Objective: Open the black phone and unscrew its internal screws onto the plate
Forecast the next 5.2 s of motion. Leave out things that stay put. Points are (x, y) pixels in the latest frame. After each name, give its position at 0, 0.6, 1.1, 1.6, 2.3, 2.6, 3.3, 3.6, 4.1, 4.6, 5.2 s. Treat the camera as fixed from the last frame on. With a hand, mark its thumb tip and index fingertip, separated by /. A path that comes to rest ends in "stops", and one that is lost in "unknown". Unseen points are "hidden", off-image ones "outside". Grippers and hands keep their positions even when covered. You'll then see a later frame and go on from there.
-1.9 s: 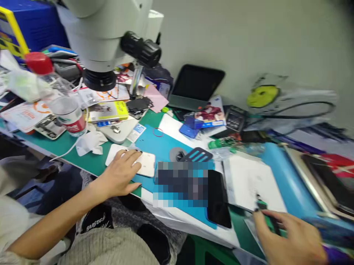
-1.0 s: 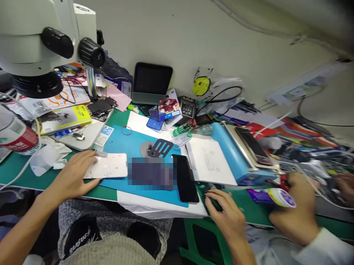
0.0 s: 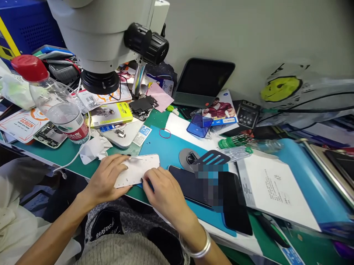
white screw plate: (136, 169) (138, 176) (134, 176) (133, 176) (135, 176) (135, 175) (139, 175) (137, 175) (131, 177) (128, 179) (128, 180)
small white paper piece: hidden hidden hidden hidden (149, 169) (142, 166) (159, 170) (163, 168) (152, 165) (144, 159) (169, 171)
left hand: (129, 182)/(128, 171) (128, 187)/(127, 179) (125, 188)/(131, 182) (126, 189)/(132, 182) (126, 187)/(131, 181) (127, 187)/(132, 180) (127, 185)/(132, 179) (124, 186)/(129, 180) (118, 189)/(122, 183) stops
right hand: (145, 179)/(146, 185) (150, 188)/(157, 193) (138, 183)/(141, 189) (139, 186)/(149, 184) (157, 169)/(161, 182) (139, 176)/(148, 176) (167, 171)/(176, 180) (171, 171)/(179, 181) (163, 164)/(163, 173) (155, 154)/(154, 162) (177, 174)/(178, 184)

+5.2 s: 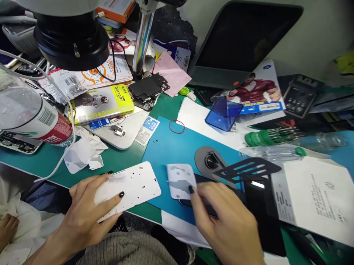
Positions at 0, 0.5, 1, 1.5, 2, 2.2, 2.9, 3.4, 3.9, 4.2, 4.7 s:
green and black screwdriver: (310, 248) (310, 248) (310, 248) (310, 248) (310, 248) (310, 248) (269, 234) (227, 219) (192, 197) (215, 201) (268, 240)
white screw plate: (127, 190) (127, 190) (127, 189) (140, 180) (148, 174) stops
small white paper piece: (181, 181) (190, 174) (191, 111) stops
left hand: (114, 204)/(119, 200) (111, 201)/(119, 200) (110, 202)/(119, 199) (123, 193)/(134, 179) (134, 184)/(147, 167) (173, 191)/(186, 171) (160, 193)/(177, 184) (132, 199)/(142, 197) (130, 196)/(138, 193) (155, 201)/(156, 191) (204, 223)/(211, 228)
right hand: (194, 189)/(196, 203) (209, 178)/(206, 177) (202, 151)/(212, 128) unknown

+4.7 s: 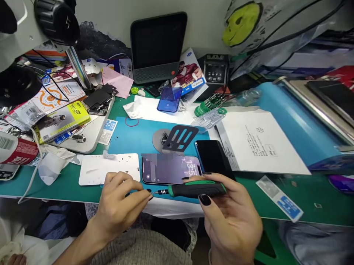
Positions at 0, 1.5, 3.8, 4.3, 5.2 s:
green and black screwdriver: (194, 190) (209, 213) (279, 223) (255, 192) (249, 186)
left hand: (147, 192)/(149, 194) (158, 207)/(162, 211) (160, 177)/(162, 158) (157, 176)/(158, 161) (159, 182)/(158, 164)
right hand: (200, 194)/(206, 176) (217, 220)/(226, 201) (276, 234)/(312, 217) (281, 198)/(273, 181) (271, 187)/(258, 175)

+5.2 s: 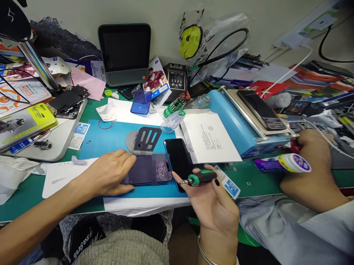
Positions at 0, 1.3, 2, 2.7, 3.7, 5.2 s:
green and black screwdriver: (200, 177) (198, 182) (192, 173) (183, 181) (171, 183) (166, 187)
black phone with loose screen: (145, 169) (144, 174) (144, 170) (144, 171) (139, 175) (136, 177)
left hand: (131, 184)/(130, 166) (139, 162)/(134, 161) (139, 150)/(134, 155) (140, 150)/(136, 154) (140, 151)/(133, 157) (140, 153)/(130, 160)
right hand: (213, 177)/(206, 168) (194, 189)/(209, 172) (190, 182)/(199, 162) (185, 189)/(188, 168) (169, 182)/(164, 181) (169, 187)/(163, 172)

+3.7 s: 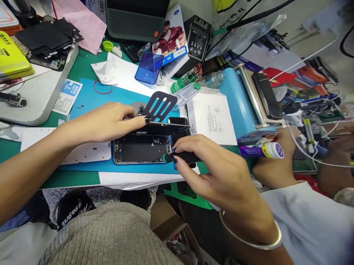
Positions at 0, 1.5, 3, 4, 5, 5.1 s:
green and black screwdriver: (181, 158) (174, 161) (178, 160) stops
right hand: (178, 156)/(174, 155) (178, 161)/(173, 145) (186, 160)/(172, 149) (182, 159)/(174, 146) (187, 162)/(174, 146) (186, 161)/(174, 148)

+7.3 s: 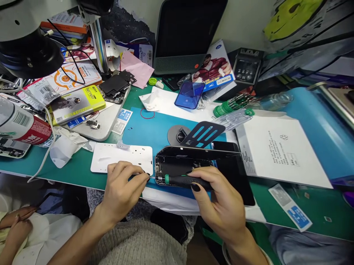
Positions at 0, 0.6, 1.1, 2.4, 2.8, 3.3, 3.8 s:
green and black screwdriver: (185, 181) (197, 201) (206, 211) (308, 204) (299, 199) (296, 199) (284, 196)
left hand: (144, 174)/(148, 177) (148, 184)/(148, 181) (151, 186)/(149, 183) (215, 195)/(217, 183) (213, 196)/(216, 182) (209, 194)/(216, 184) (210, 193)/(218, 184)
right hand: (193, 182)/(189, 177) (210, 207)/(206, 196) (210, 215)/(215, 210) (305, 208)/(324, 198) (296, 205)/(312, 194) (297, 206)/(309, 197) (279, 198)/(280, 186)

